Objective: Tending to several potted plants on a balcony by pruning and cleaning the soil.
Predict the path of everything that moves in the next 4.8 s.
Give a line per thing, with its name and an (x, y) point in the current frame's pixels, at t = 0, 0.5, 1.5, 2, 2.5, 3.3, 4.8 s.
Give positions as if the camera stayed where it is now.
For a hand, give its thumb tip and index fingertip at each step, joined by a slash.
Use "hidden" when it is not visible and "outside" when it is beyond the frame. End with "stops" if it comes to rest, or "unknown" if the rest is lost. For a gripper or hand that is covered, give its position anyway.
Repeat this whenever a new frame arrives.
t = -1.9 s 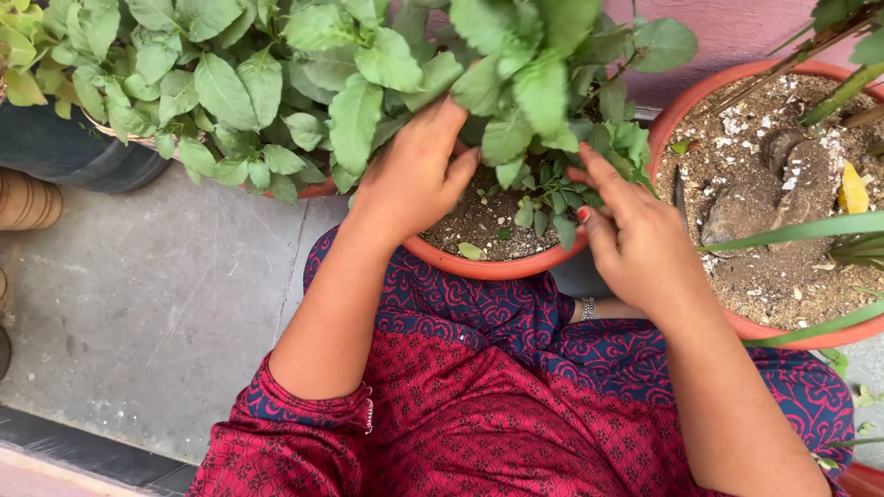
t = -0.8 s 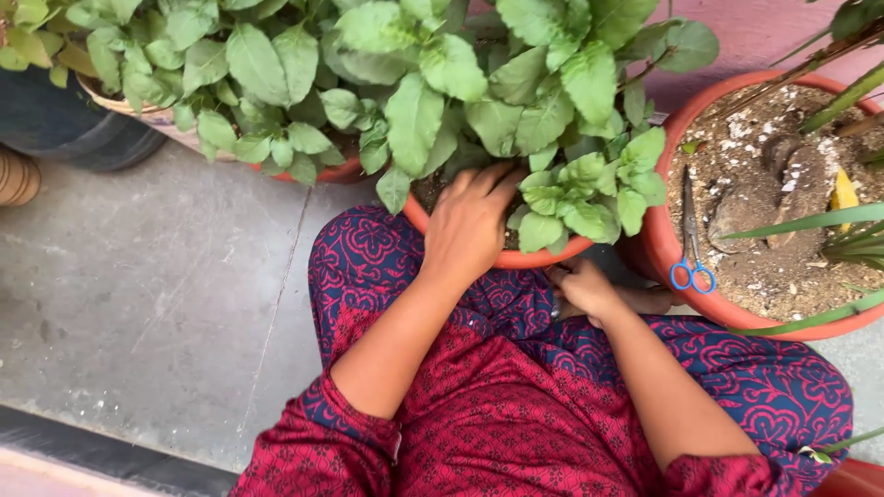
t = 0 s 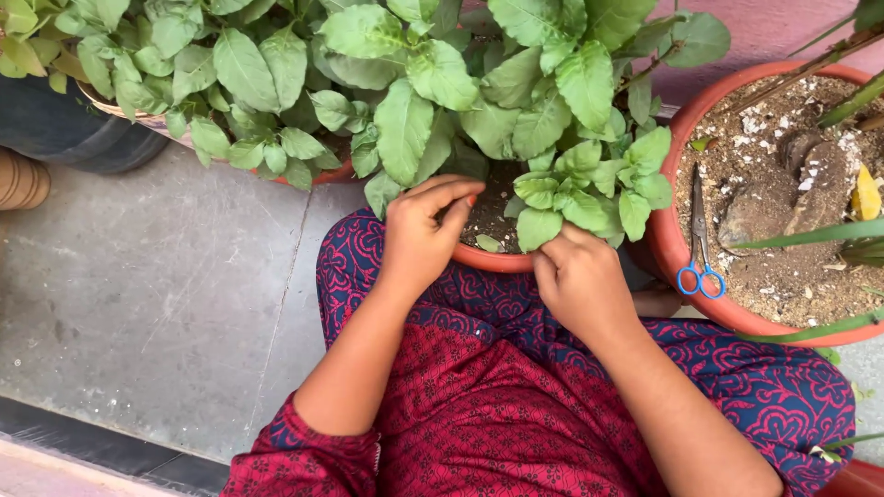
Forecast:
small green leaf: hidden (420, 207) (592, 304) (868, 393) hidden hidden hidden
small pale green leaf: (488, 243) (488, 243) (488, 243) (488, 243) (525, 287) (587, 361) hidden
left hand: (465, 199)/(477, 184) (415, 212)/(418, 190) (583, 308)/(596, 288) (632, 326)/(632, 311) (501, 249)/(506, 232) (593, 344)/(601, 335) (788, 376)/(789, 365)
right hand: (541, 254)/(541, 256) (513, 247)/(489, 235) (605, 302)/(596, 295) outside outside/(873, 376) (619, 334)/(584, 325) (778, 392)/(791, 360)

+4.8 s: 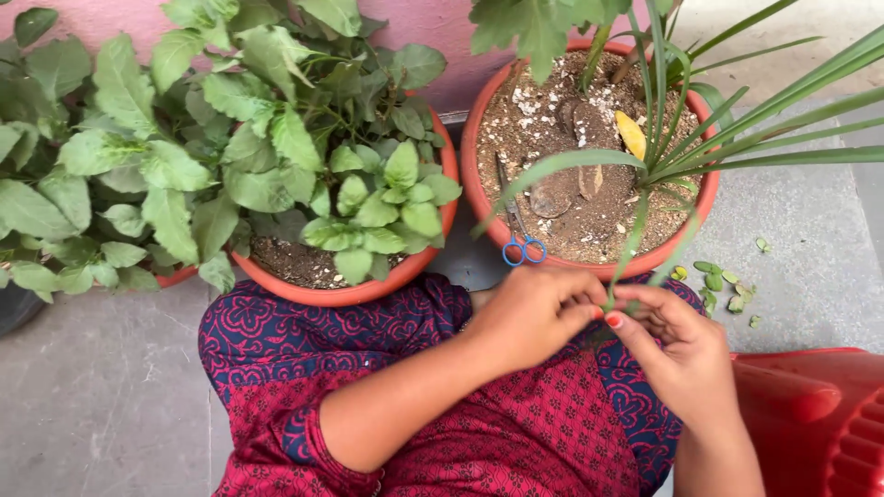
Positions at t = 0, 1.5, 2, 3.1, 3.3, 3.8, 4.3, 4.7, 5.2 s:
tall plant with lobed leaves: (539, 25) (539, 25) (564, 46) (600, 56) (600, 55) (539, 21) outside outside outside
left hand: (595, 312)/(597, 301) (534, 67)/(533, 69) (539, 29)/(530, 32) unknown
right hand: (619, 324)/(620, 293) (532, 254)/(522, 239) (558, 110)/(560, 88) (566, 34)/(574, 34) (572, 27)/(581, 26) (576, 36)/(563, 30) (567, 42)/(569, 28) (565, 27)/(557, 25) (547, 50)/(545, 39)

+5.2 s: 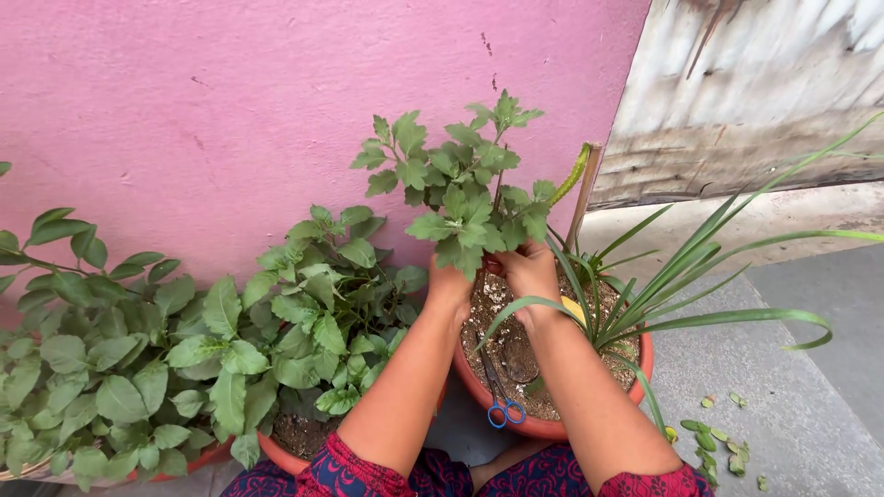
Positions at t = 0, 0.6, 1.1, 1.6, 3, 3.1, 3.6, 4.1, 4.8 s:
tall plant with lobed leaves: (459, 182) (458, 176) (458, 177) (450, 197) (380, 254) stops
left hand: (476, 239)/(478, 231) (471, 236)/(475, 223) (471, 237)/(476, 229) (480, 247)/(488, 249) (414, 262)/(433, 261) (414, 263)/(431, 265) (414, 261)/(431, 264) (415, 264)/(442, 269) (413, 266)/(432, 267)
right hand: (499, 249)/(496, 242) (506, 249)/(502, 238) (515, 236)/(511, 232) (504, 256)/(508, 236) (459, 266)/(456, 238) (459, 264)/(454, 239) (470, 260)/(471, 257) (460, 267)/(457, 273) (477, 281)/(476, 272)

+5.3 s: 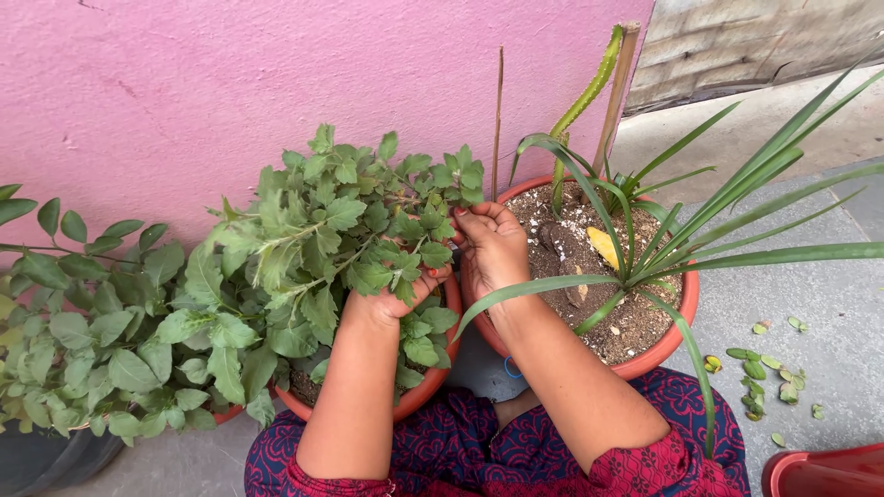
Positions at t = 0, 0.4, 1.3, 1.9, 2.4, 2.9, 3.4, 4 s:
blue-handled scissors: (510, 364) (510, 364) (510, 364) (510, 364) (510, 364) (510, 364) (509, 344) (508, 327)
tall plant with lobed leaves: (348, 221) (342, 218) (346, 223) (345, 224) (348, 224) (380, 150) (406, 153) (406, 153)
handful of small withered leaves: hidden (490, 240) (500, 248) hidden hidden (508, 266) (536, 315) (776, 326)
left hand: (403, 217)/(426, 216) (394, 219)/(410, 222) (402, 222)/(415, 226) (402, 222)/(415, 224) (402, 222)/(418, 223) (436, 194)/(462, 197) (485, 285)/(540, 275) (514, 358)/(497, 340)
right hand: (465, 210)/(475, 206) (492, 217)/(483, 208) (501, 225)/(490, 218) (481, 201)/(477, 215) (478, 199)/(472, 201) (524, 253)/(508, 251) (549, 297)/(532, 290) outside/(862, 294)

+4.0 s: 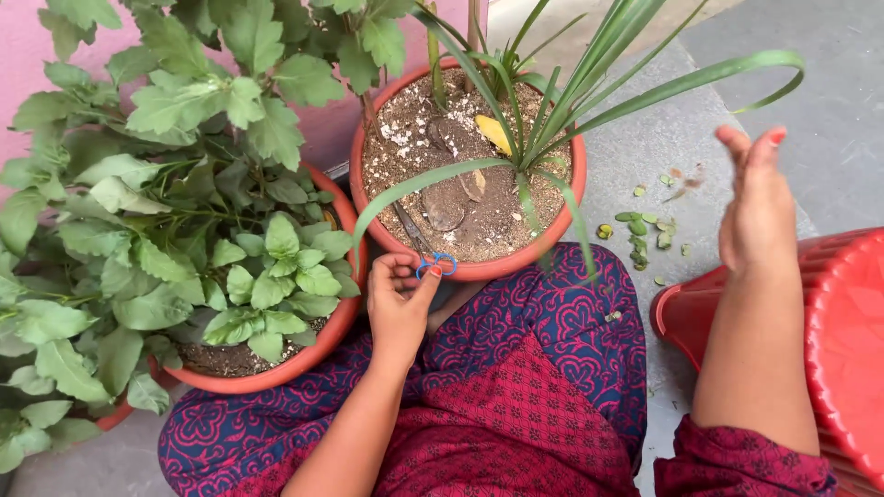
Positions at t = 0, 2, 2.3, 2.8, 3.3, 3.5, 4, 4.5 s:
tall plant with lobed leaves: (242, 69) (242, 69) (242, 69) (242, 69) (242, 69) (242, 69) (242, 69) outside
left hand: (434, 273)/(414, 260) (394, 287)/(397, 273) (280, 136)/(193, 86) (85, 65)/(125, 76) (78, 296)/(123, 307) (209, 269)/(243, 268) (290, 161)/(358, 153) (296, 76)/(273, 38)
right hand: (784, 139)/(726, 132) (734, 277)/(737, 256) (554, 287)/(543, 274) (558, 282)/(548, 273) (103, 374)/outside (252, 269)/(227, 243) unknown

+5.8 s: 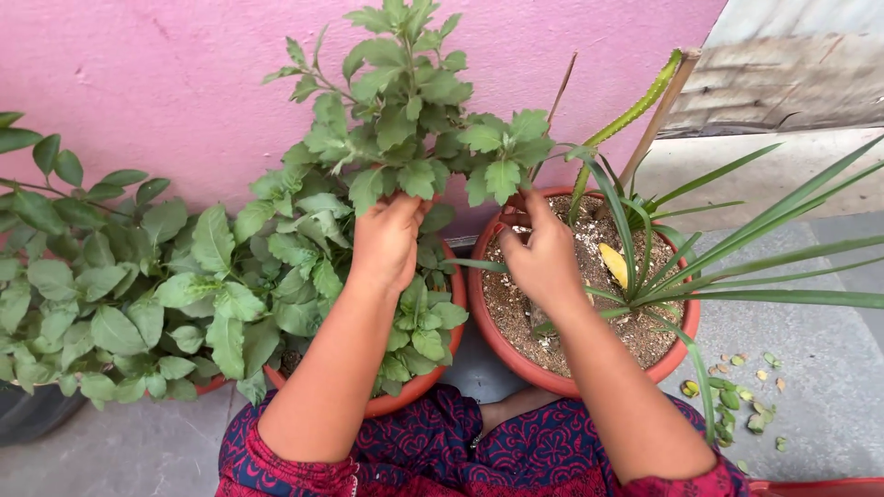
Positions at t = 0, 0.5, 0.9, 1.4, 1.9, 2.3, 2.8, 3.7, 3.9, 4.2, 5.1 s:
tall plant with lobed leaves: (412, 117) (413, 208) (448, 309) (495, 337) (480, 331) (477, 333) (484, 336) (473, 343) (470, 345) (469, 342) (471, 333)
left hand: (418, 189)/(419, 174) (377, 279)/(392, 229) (392, 273)/(418, 250) (475, 298)/(489, 305) (478, 350)/(481, 336) (473, 356)/(470, 339) (471, 359)/(470, 341) (468, 355)/(467, 335) (461, 353)/(461, 334) (450, 346)/(461, 331) (445, 342)/(458, 327)
right hand: (508, 229)/(517, 186) (505, 262)/(495, 227) (527, 296)/(516, 261) (541, 316)/(529, 281) (532, 235)/(513, 216) (520, 258)/(497, 233) (531, 234)/(520, 230) (500, 294)/(501, 286) (499, 285)/(504, 274) (509, 300)/(507, 285) (521, 322)/(502, 300)

